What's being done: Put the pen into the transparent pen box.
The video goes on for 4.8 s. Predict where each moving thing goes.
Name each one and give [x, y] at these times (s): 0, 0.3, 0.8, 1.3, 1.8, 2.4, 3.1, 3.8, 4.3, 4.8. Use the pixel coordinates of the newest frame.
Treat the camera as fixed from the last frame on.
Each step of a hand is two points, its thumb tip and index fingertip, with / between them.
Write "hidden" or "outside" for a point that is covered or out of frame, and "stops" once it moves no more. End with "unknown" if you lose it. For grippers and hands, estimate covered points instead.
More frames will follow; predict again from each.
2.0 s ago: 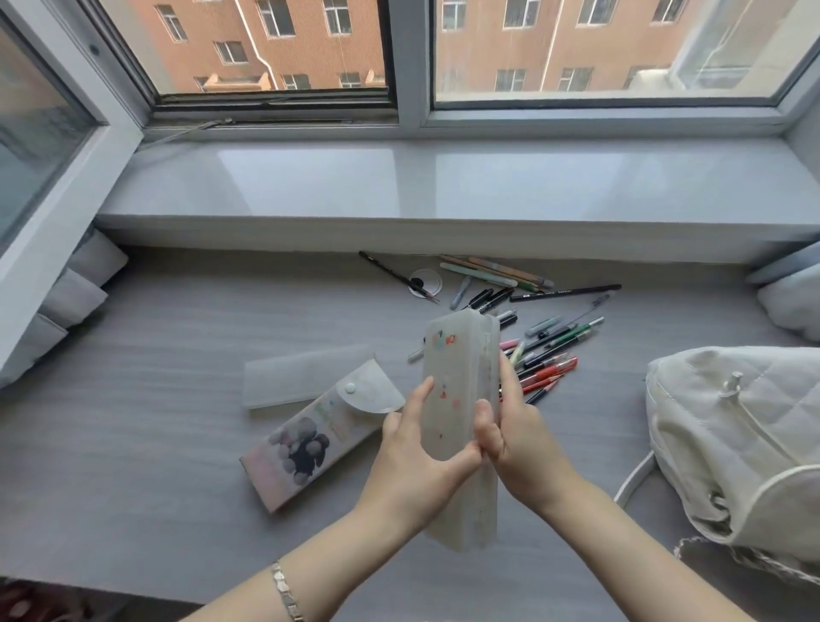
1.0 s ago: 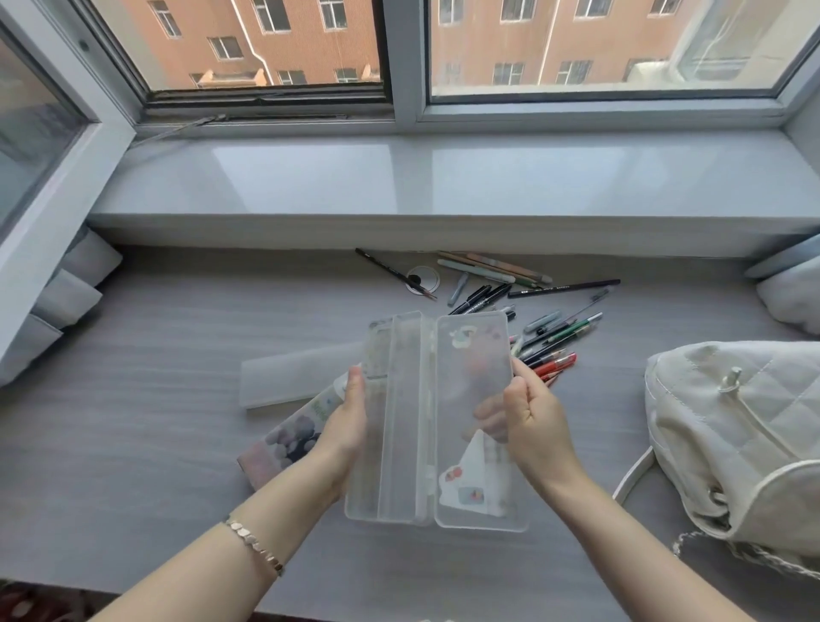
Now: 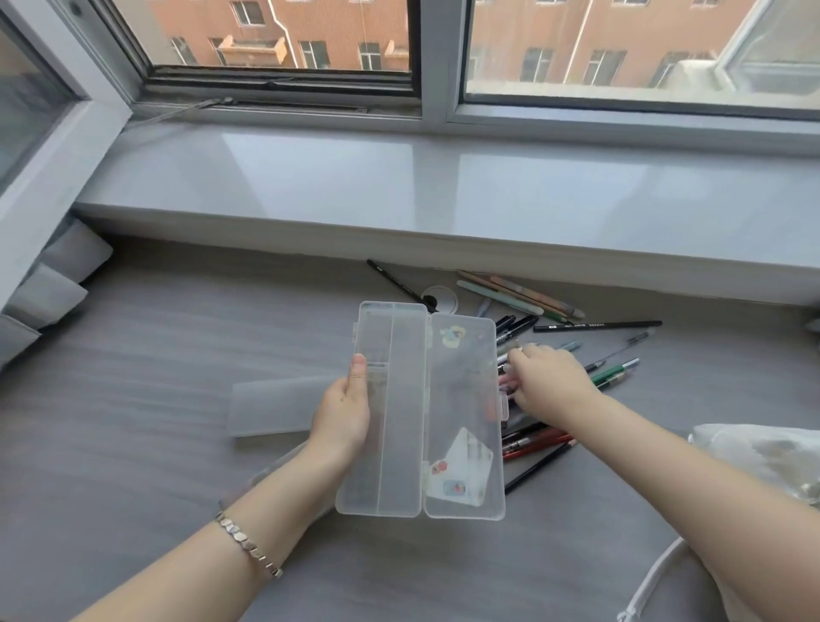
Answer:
transparent pen box: [424, 413] [432, 425] [464, 459] [495, 537] [504, 575] [494, 584] [489, 568] [400, 434] [444, 480] [461, 501]
bunch of pink, yellow and orange mini highlighters: [507, 381] [509, 380] [512, 376] [514, 460] [514, 488] [514, 504] [495, 462] [352, 361] [413, 389] [434, 408]
red and black eraser: hidden hidden hidden hidden hidden hidden hidden hidden [452, 432] [425, 472]
left hand: [351, 352]/[377, 380] [361, 361]/[382, 394] [411, 394]/[405, 402] [454, 449]/[447, 480] [476, 473]/[464, 520] [477, 473]/[462, 521] [469, 461]/[451, 512] [339, 370]/[346, 405] [379, 397]/[380, 395] [394, 414]/[416, 420]
right hand: [519, 377]/[515, 362] [516, 377]/[509, 358] [497, 374]/[503, 413] [513, 383]/[503, 458] [504, 412]/[501, 431] [515, 405]/[522, 409] [497, 440]/[505, 395] [470, 440]/[476, 401] [453, 429]/[442, 396] [416, 492]/[415, 449]

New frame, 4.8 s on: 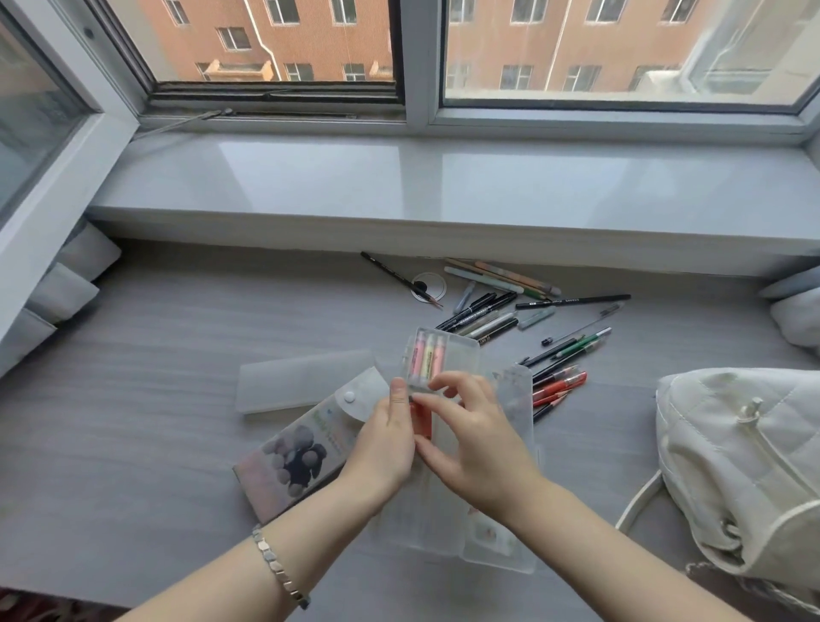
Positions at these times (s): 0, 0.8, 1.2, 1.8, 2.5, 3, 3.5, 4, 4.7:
transparent pen box: [455, 449] [376, 368] [407, 351] [444, 379] [435, 375] [438, 364] [418, 322] [410, 335] [417, 352]
bunch of pink, yellow and orange mini highlighters: [427, 358] [339, 298] [365, 284] [410, 311] [376, 318] [386, 306] [369, 261] [361, 276] [366, 292]
red and black eraser: [422, 418] [338, 346] [364, 330] [406, 355] [407, 361] [413, 351] [379, 310] [373, 322] [381, 338]
purple mini highlighter: hidden hidden [510, 338] [526, 316] [444, 399] [413, 390] [386, 383] [379, 391] [390, 408]
teal mini highlighter: [537, 318] [537, 318] hidden hidden hidden hidden [395, 379] [390, 387] [401, 405]
left hand: [392, 372]/[412, 384] [312, 309]/[334, 341] [337, 297]/[366, 329] [384, 318]/[406, 350] [389, 339]/[391, 358] [392, 329]/[401, 349] [356, 285]/[373, 306] [349, 295]/[365, 319] [358, 315]/[372, 334]
right hand: [414, 434]/[411, 401] [449, 374]/[441, 364] [526, 329]/[523, 330] [539, 307]/[546, 310] [443, 404]/[457, 424] [436, 394]/[432, 381] [480, 272]/[471, 270] [484, 288]/[487, 272] [483, 300]/[482, 296]

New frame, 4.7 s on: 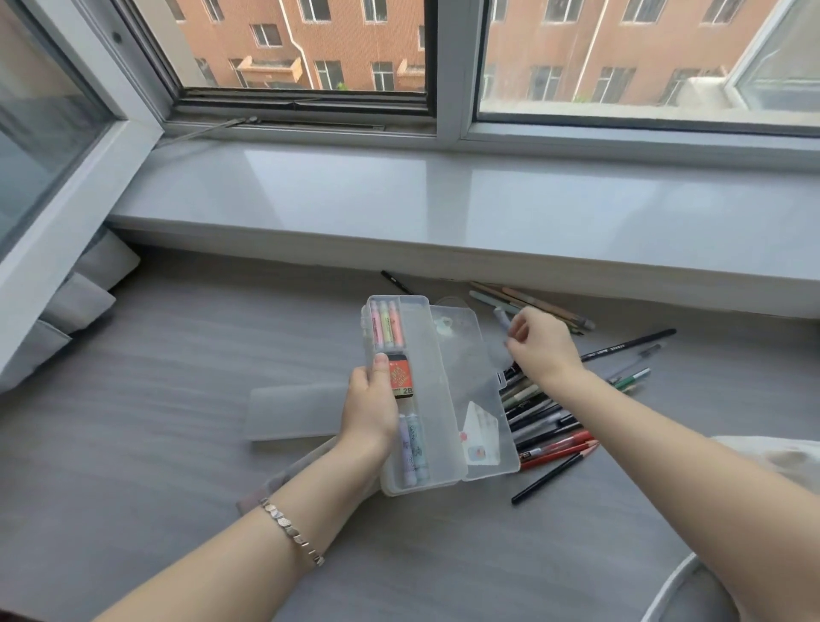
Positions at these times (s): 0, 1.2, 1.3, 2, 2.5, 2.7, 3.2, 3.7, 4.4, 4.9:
transparent pen box: [438, 394] [483, 427] [484, 427] [491, 399] [472, 401] [468, 399] [436, 400] [454, 431] [469, 463] [482, 469]
bunch of pink, yellow and orange mini highlighters: [386, 324] [424, 356] [426, 355] [448, 321] [430, 323] [422, 322] [387, 323] [397, 351] [425, 376] [437, 379]
red and black eraser: [400, 376] [445, 413] [448, 414] [449, 377] [431, 378] [425, 377] [391, 378] [403, 407] [429, 437] [438, 441]
purple mini highlighter: [406, 453] [455, 501] [456, 503] [443, 456] [425, 457] [418, 455] [385, 460] [400, 492] [426, 531] [429, 536]
teal mini highlighter: [418, 448] hidden hidden [449, 452] [432, 454] [426, 452] [397, 457] [411, 486] [439, 522] [440, 528]
blue mini highlighter: [505, 319] [452, 494] [452, 497] [429, 468] [412, 468] [405, 466] [373, 471] [388, 501] [415, 538] [415, 544]
clear gel pen: hidden hidden hidden hidden hidden [605, 378] [548, 334] [506, 341] [471, 471] [478, 511]
black twin-tip marker: hidden hidden hidden hidden hidden hidden hidden [496, 393] [475, 480] [484, 487]
left hand: [376, 350]/[390, 370] [426, 386]/[439, 408] [425, 385]/[440, 407] [429, 345]/[446, 361] [411, 348]/[428, 364] [403, 347]/[421, 363] [367, 350]/[391, 367] [382, 379]/[406, 392] [406, 407]/[425, 411] [414, 407]/[439, 415]
right hand: [511, 335]/[510, 330] [463, 482]/[456, 448] [461, 484]/[458, 454] [631, 364]/[645, 352] [618, 364]/[636, 365] [606, 359]/[640, 360] [530, 357]/[543, 367] [487, 358]/[491, 378] [449, 414]/[461, 454] [462, 412]/[476, 387]

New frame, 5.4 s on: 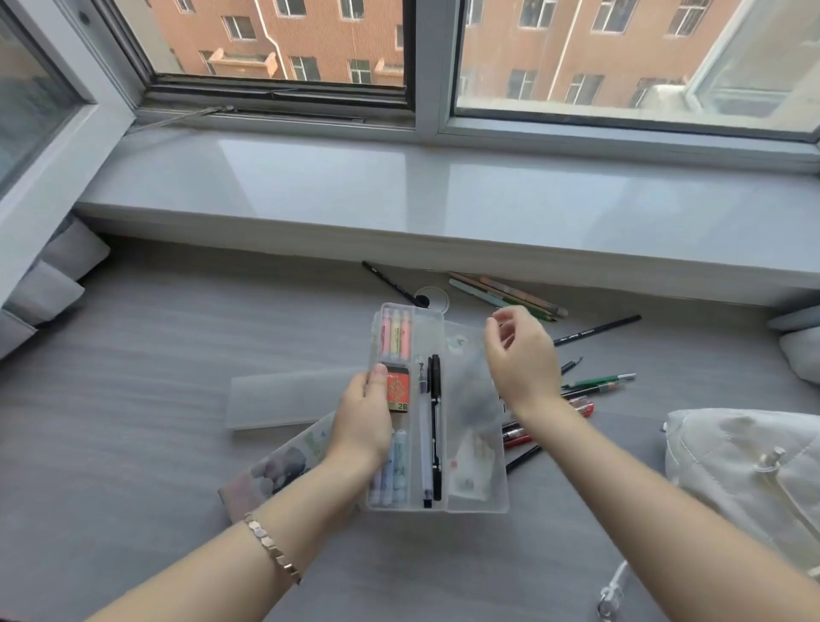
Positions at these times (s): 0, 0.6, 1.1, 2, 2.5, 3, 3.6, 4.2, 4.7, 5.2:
transparent pen box: [438, 410] [415, 397] [456, 432] [445, 428] [438, 460] [450, 472] [459, 487] [409, 428] [392, 438] [419, 462]
bunch of pink, yellow and orange mini highlighters: [395, 335] [370, 323] [412, 348] [377, 355] hidden hidden hidden [381, 353] [365, 361] [405, 382]
red and black eraser: [397, 390] [372, 376] [411, 404] [382, 410] hidden hidden hidden [387, 425] [368, 434] [405, 456]
purple mini highlighter: [388, 472] [363, 454] [399, 490] [380, 494] hidden hidden hidden hidden hidden hidden
teal mini highlighter: [401, 468] [377, 451] [412, 489] [394, 492] hidden hidden hidden hidden hidden hidden
blue mini highlighter: [377, 483] [352, 464] [386, 499] [368, 503] hidden hidden hidden hidden hidden hidden
clear gel pen: [425, 433] [400, 418] [429, 468] [406, 453] hidden hidden hidden hidden hidden hidden
black twin-tip marker: [436, 427] [411, 411] [455, 454] [430, 442] hidden hidden hidden hidden hidden hidden
black twin-tip marker: [505, 327] [520, 309] [443, 450] [419, 451] hidden hidden hidden hidden hidden hidden
pair of beige and white-green pens: hidden [505, 378] [505, 378] [505, 378] [505, 378] [505, 378] [505, 378] [495, 388] [488, 394] [456, 381]
left hand: [376, 358]/[399, 379] [349, 347]/[372, 367] [392, 371]/[417, 391] [361, 383]/[384, 392] [419, 415]/[429, 422] [479, 424]/[436, 416] [449, 426]/[456, 427] [328, 356]/[340, 381] [310, 362]/[340, 385] [360, 381]/[372, 393]
right hand: [492, 317]/[490, 318] [530, 275]/[552, 248] [438, 393]/[446, 363] [529, 409]/[490, 410] [431, 484]/[477, 406] [445, 482]/[458, 426] [481, 469]/[466, 445] [515, 359]/[521, 349] [491, 361]/[507, 344] [430, 351]/[417, 325]

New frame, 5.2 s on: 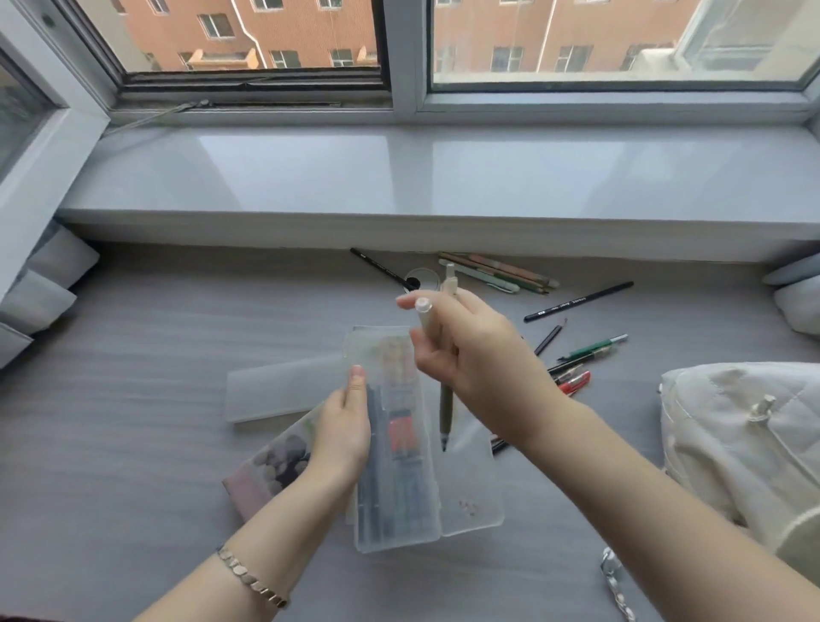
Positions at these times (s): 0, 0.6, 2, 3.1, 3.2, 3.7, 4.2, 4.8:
transparent pen box: [416, 439] [434, 448] [404, 448] [407, 458] [403, 458] [422, 458] [424, 457] [434, 462]
pair of beige and white-green pens: [442, 353] [424, 453] [396, 448] [398, 462] [395, 461] [414, 462] [420, 461] [428, 467]
black pen with gold lettering: [508, 365] [508, 365] [529, 359] [385, 482] [383, 481] [401, 479] [404, 478] [412, 486]
white pen: [487, 419] [487, 419] [487, 419] [487, 419] [482, 425] [579, 428] [547, 373] [566, 393]
red gel pen: [557, 419] [557, 419] [557, 419] [557, 419] [557, 419] [557, 419] [579, 435] [604, 458]
black pencil with pink tip: [528, 440] [528, 440] [528, 440] [528, 440] [553, 469] [600, 500] stops
red pencil: hidden hidden [525, 422] [533, 437] [534, 438] [540, 429] [541, 441] [561, 445]
left hand: [351, 363]/[367, 376] [363, 370]/[379, 386] [332, 368]/[351, 400] [333, 382]/[341, 395] [331, 381]/[343, 398] [350, 379]/[361, 391] [359, 373]/[372, 390] [369, 380]/[374, 395]
right hand: [412, 324]/[399, 300] [419, 420]/[408, 399] [527, 325]/[533, 313] [521, 424]/[504, 413] [540, 430]/[526, 425] [574, 451]/[579, 453] [536, 388]/[545, 398] [565, 422]/[567, 423]

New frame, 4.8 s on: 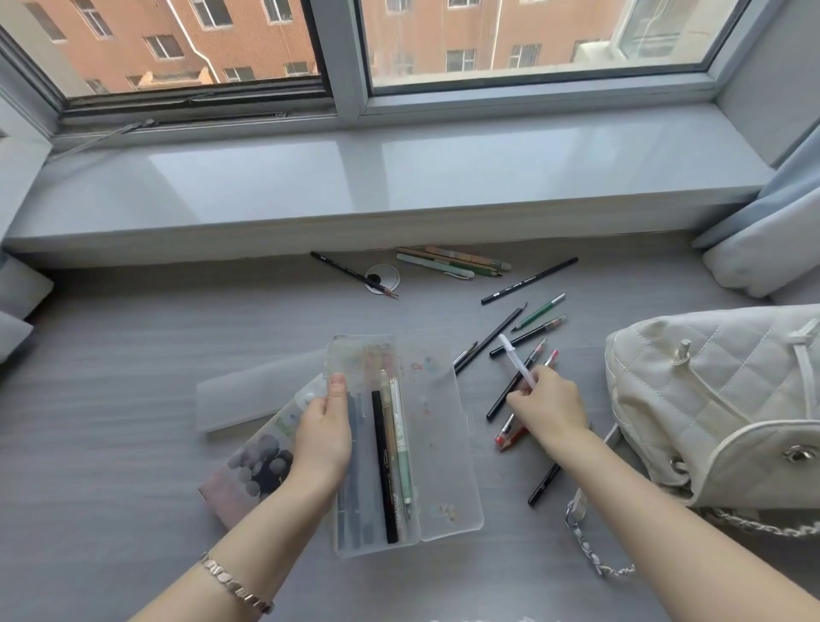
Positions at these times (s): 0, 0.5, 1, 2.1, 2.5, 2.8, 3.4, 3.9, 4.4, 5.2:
transparent pen box: [404, 442] [417, 426] [429, 427] [426, 362] [419, 353] [415, 364] [416, 418] [431, 454] [424, 448] [440, 450]
pair of beige and white-green pens: [396, 446] [415, 407] hidden [430, 364] [419, 356] [412, 367] [412, 419] hidden hidden hidden
black pen with gold lettering: [384, 467] [411, 469] [439, 472] [420, 382] [409, 372] [401, 384] [400, 439] [433, 503] [438, 498] [437, 471]
white pen: [519, 363] [393, 404] [410, 396] [402, 377] [390, 370] [382, 382] [377, 434] [404, 475] [403, 468] hidden
red gel pen: [527, 400] [393, 423] [414, 444] [402, 335] [391, 317] [384, 333] [390, 413] [421, 482] [419, 479] [427, 483]
peach patterned pen: [469, 258] [469, 258] [469, 258] [465, 255] [453, 242] [431, 266] [487, 297] [407, 389] [407, 399] [405, 472]
light blue pen: [436, 265] [436, 265] [436, 265] [436, 265] [436, 265] [446, 285] [482, 349] [410, 441] [418, 449] [446, 436]
left hand: [332, 371]/[342, 387] [345, 365]/[366, 382] [367, 361]/[385, 378] [376, 295]/[392, 322] [364, 292]/[385, 317] [356, 300]/[376, 323] [357, 339]/[378, 362] [373, 380]/[399, 395] [362, 382]/[407, 398] [377, 383]/[428, 420]
right hand: [525, 391]/[526, 393] [389, 425]/[399, 412] [395, 391]/[403, 397] [498, 252]/[482, 239] [467, 253]/[461, 244] [447, 271]/[451, 263] [489, 349]/[456, 336] [393, 414]/[428, 446] [411, 404]/[410, 351] [391, 447]/[398, 445]

